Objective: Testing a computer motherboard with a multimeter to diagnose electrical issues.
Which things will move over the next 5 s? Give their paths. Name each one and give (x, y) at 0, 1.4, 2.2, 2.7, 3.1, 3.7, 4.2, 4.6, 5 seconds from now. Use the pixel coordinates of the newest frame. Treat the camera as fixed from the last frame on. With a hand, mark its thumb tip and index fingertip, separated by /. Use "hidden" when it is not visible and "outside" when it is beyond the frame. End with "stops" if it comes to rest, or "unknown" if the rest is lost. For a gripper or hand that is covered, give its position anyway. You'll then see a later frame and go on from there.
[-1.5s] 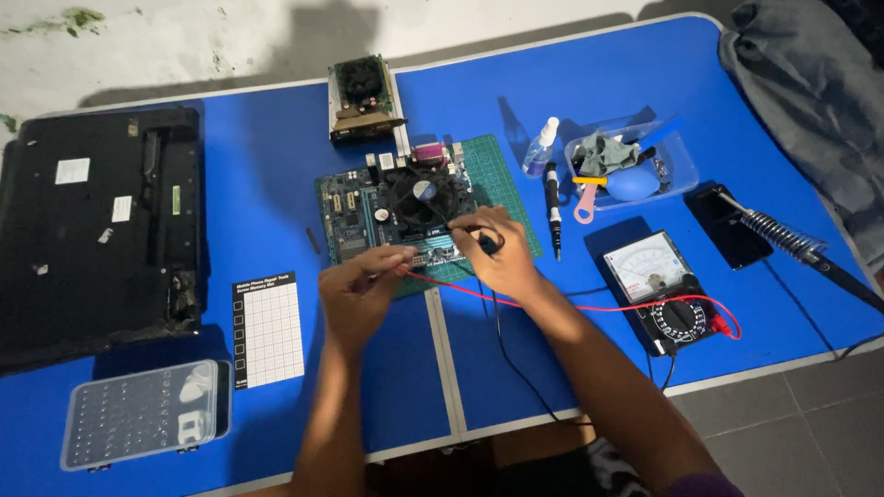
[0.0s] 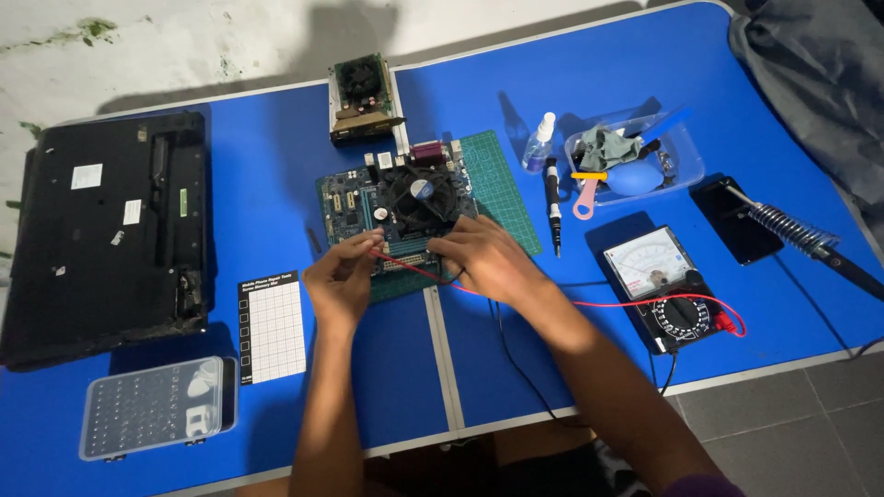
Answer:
black multimeter probe with lead: (447, 253) (485, 241) (488, 208) (468, 211) (468, 204) (462, 206) (474, 206) (471, 199) (463, 201)
right hand: (445, 253)/(434, 252) (458, 236)/(467, 244) (486, 238)/(480, 206) (444, 244)/(463, 198) (444, 245)/(460, 192) (406, 277)/(442, 197) (407, 271)/(436, 193) (451, 252)/(451, 184) (453, 257)/(447, 185)

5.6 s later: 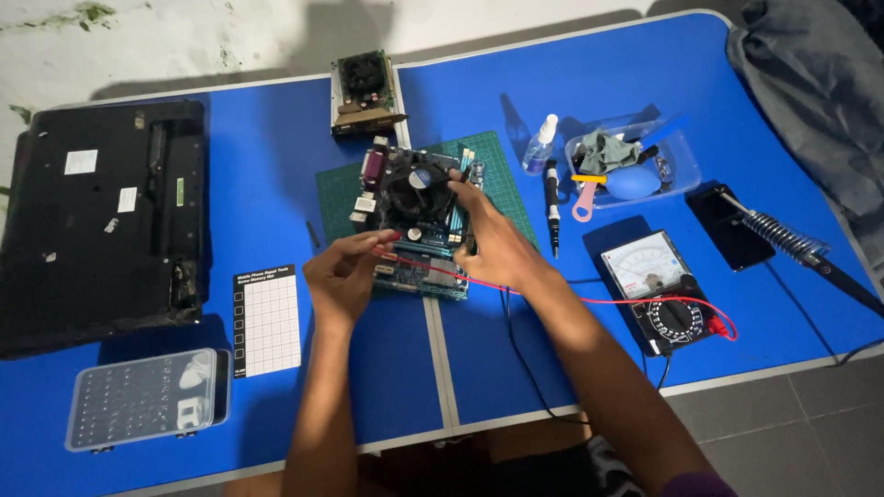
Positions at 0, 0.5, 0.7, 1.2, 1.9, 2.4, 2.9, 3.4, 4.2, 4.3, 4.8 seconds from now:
motherboard with black CPU fan: (417, 222) (408, 234) (404, 233) (404, 235) (405, 230) stops
black multimeter probe with lead: (464, 196) (456, 196) (454, 187) (465, 185) (469, 185) (466, 191) (432, 235) stops
right hand: (465, 254)/(448, 183) (457, 251)/(436, 179) (460, 247)/(446, 175) (460, 240)/(456, 172) (460, 242)/(460, 177) (453, 237)/(450, 190) (430, 237)/(418, 230) (419, 239)/(406, 234) (422, 235)/(413, 230) stops

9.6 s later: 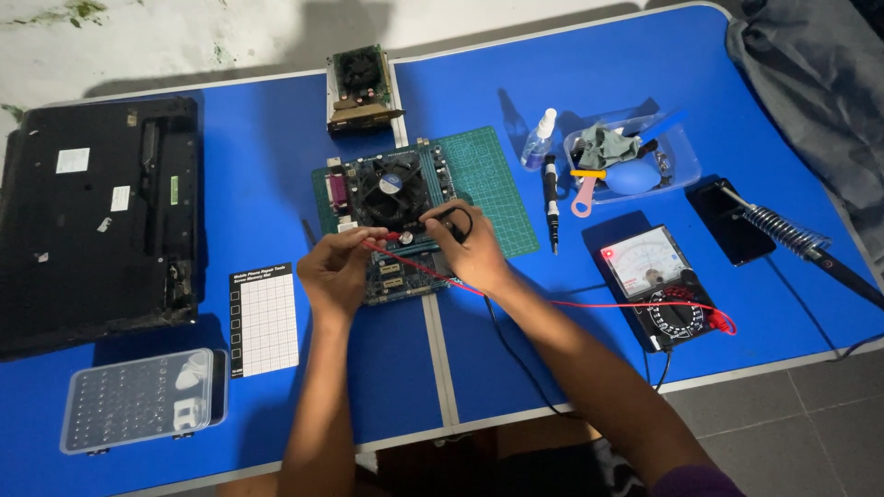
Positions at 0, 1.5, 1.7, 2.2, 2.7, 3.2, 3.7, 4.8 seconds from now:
right hand: (424, 217)/(418, 217) (429, 218)/(434, 235) (429, 220)/(432, 232) (427, 218)/(430, 231) (430, 217)/(425, 217) (424, 225)/(415, 216) stops

